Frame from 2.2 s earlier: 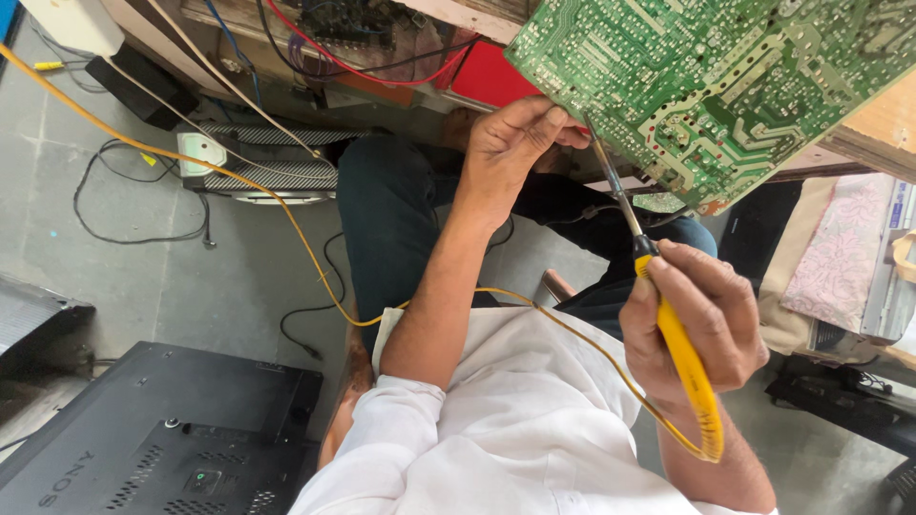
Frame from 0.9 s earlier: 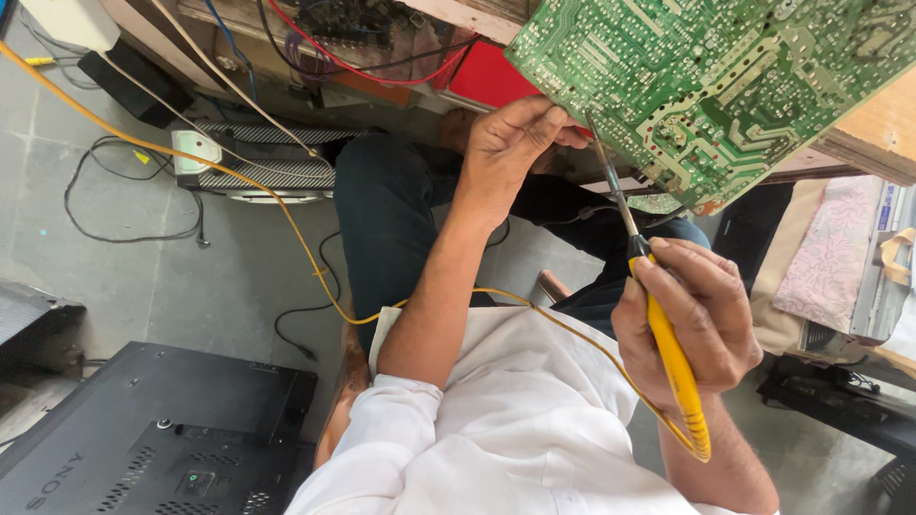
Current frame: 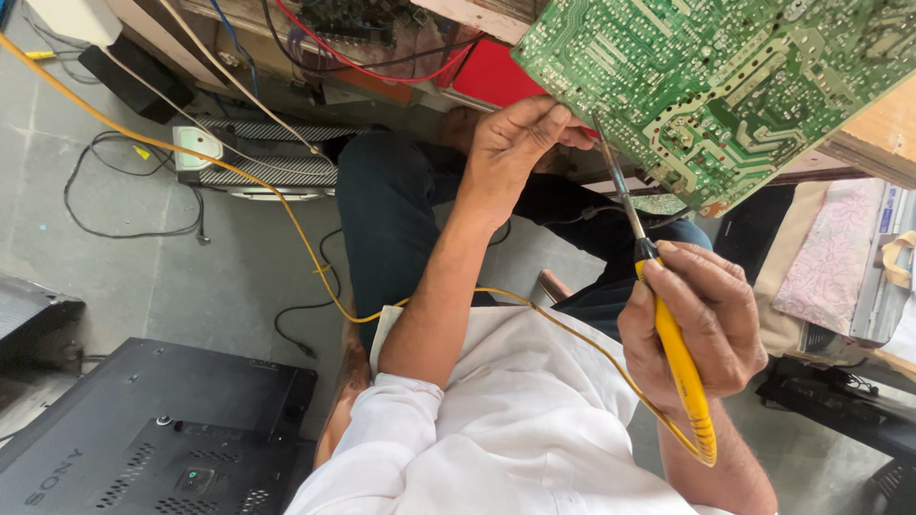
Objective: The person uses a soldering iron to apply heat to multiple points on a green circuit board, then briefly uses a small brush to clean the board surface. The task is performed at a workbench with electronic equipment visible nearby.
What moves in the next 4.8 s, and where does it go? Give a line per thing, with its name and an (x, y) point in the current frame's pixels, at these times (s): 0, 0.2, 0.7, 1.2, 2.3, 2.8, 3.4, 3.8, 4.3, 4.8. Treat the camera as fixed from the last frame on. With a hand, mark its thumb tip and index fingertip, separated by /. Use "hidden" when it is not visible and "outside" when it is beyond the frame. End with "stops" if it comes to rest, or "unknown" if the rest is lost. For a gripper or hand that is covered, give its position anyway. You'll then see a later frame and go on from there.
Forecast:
yellow-handled soldering iron: (651, 276) (650, 275) (622, 277) (609, 279) (834, 365) (728, 322) (728, 311) (730, 309) (777, 316) (684, 314)
left hand: (560, 116)/(587, 112) (560, 115)/(586, 112) (559, 112)/(585, 113) (558, 114)/(584, 115) (552, 140)/(570, 139) (619, 306)/(613, 283) (627, 266)/(646, 259) (662, 307)/(686, 282) (500, 142)/(503, 141) (486, 98)/(490, 97)
right hand: (634, 276)/(655, 263) (636, 273)/(654, 260) (603, 279)/(606, 273) (600, 286)/(589, 271) (869, 362)/(846, 362) (751, 304)/(733, 313) (753, 294)/(734, 300) (753, 291)/(737, 298) (828, 317)/(791, 310) (678, 317)/(694, 305)

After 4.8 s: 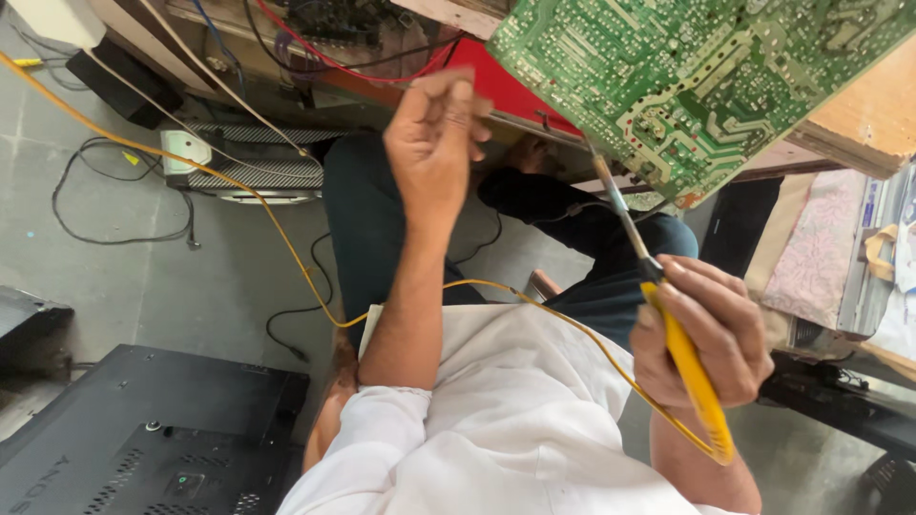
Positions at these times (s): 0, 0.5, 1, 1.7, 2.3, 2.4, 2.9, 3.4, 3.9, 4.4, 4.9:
yellow-handled soldering iron: (657, 293) (633, 265) (628, 260) (622, 258) (632, 256) (631, 256) (615, 260) (651, 248) (648, 254) (607, 257) (612, 259)
left hand: (464, 89)/(469, 89) (503, 99)/(514, 91) (525, 101)/(534, 93) stops
right hand: (650, 296)/(666, 285) (621, 266)/(641, 254) (612, 257)/(633, 244) (614, 257)/(633, 244) (627, 255)/(643, 242) (625, 257)/(639, 243) (603, 262)/(622, 249) (652, 247)/(659, 239) (645, 252)/(659, 242) (594, 258)/(604, 248) (594, 261)/(599, 250)

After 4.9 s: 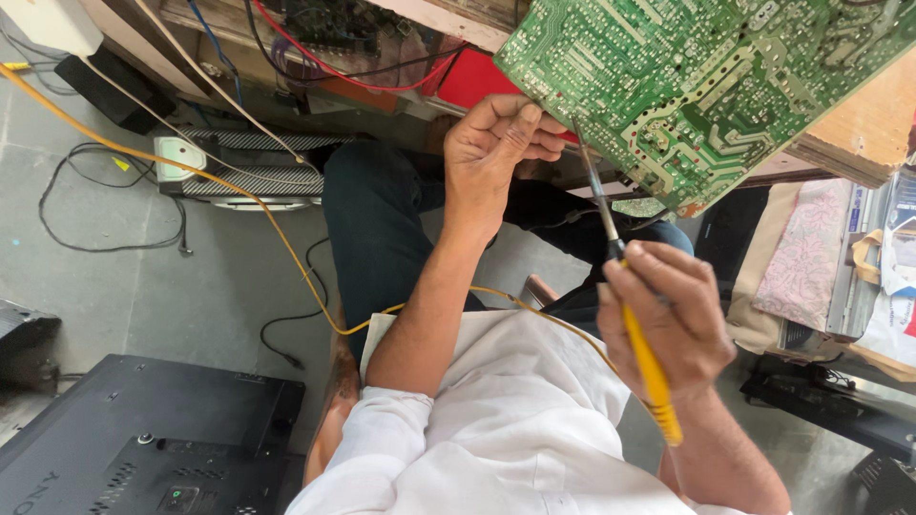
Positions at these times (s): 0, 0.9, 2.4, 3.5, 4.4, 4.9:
yellow-handled soldering iron: (623, 273) (610, 275) (619, 276) (691, 326) (711, 331) (714, 332)
left hand: (530, 112)/(542, 108) (528, 113)/(540, 109) (526, 115)/(540, 108) (565, 121)/(568, 115) (561, 127)/(565, 120) (577, 124)/(537, 55)
right hand: (603, 275)/(609, 265) (591, 281)/(592, 268) (605, 280)/(618, 266) (694, 330)/(696, 314) (719, 339)/(713, 322) (722, 343)/(716, 323)

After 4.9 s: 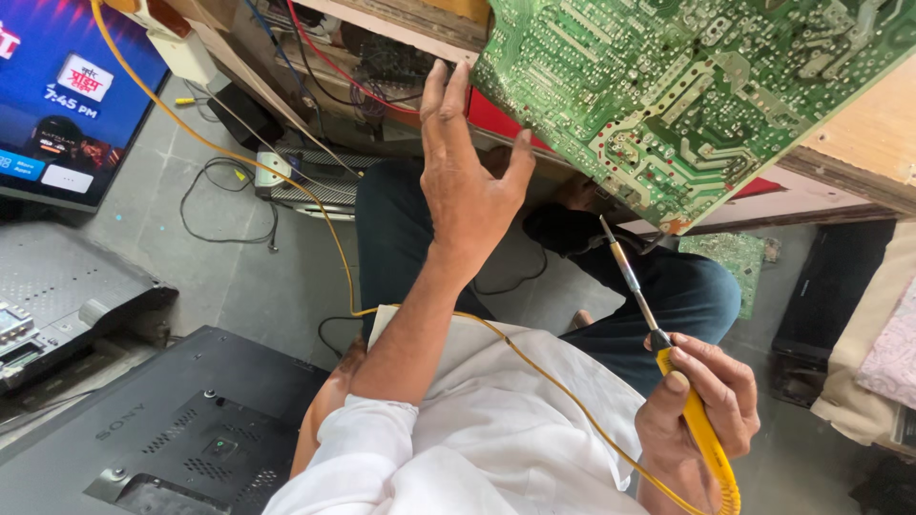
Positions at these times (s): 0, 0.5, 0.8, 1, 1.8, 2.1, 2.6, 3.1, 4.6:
yellow-handled soldering iron: (668, 359) (676, 364) (673, 366) (664, 362) (607, 314) (598, 307) (590, 295) (584, 286) (556, 284)
left hand: (526, 134)/(463, 67) (519, 135)/(483, 66) (500, 147)/(497, 139) (516, 160)/(526, 156) (541, 153)/(553, 150) (542, 152)/(554, 148) (544, 149)/(557, 146) stops
right hand: (670, 370)/(677, 351) (680, 376)/(686, 353) (675, 377)/(680, 354) (667, 373)/(673, 351) (602, 317)/(616, 304) (590, 311)/(607, 295) (580, 297)/(597, 284) (571, 289)/(592, 274) (539, 284)/(541, 267)

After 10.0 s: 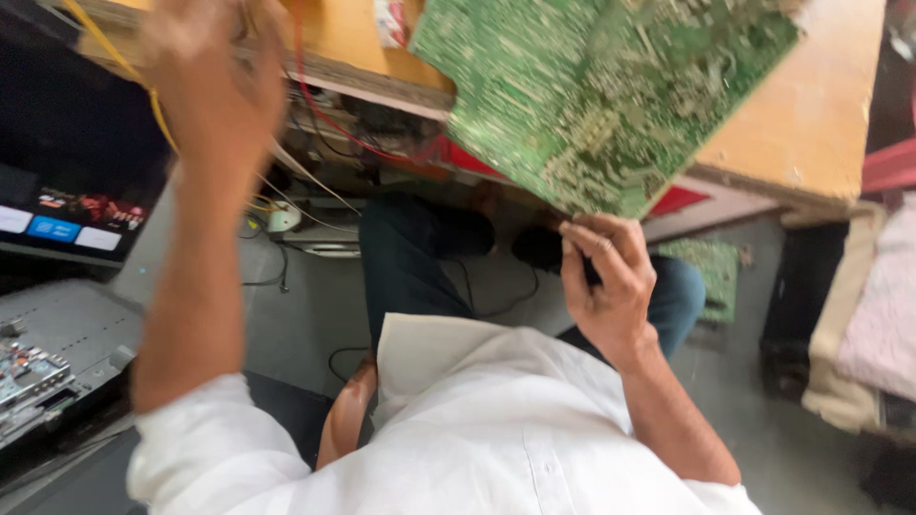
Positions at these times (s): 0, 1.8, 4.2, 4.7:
left hand: (306, 63)/(294, 31) outside outside outside
right hand: (571, 240)/(567, 227) outside unknown

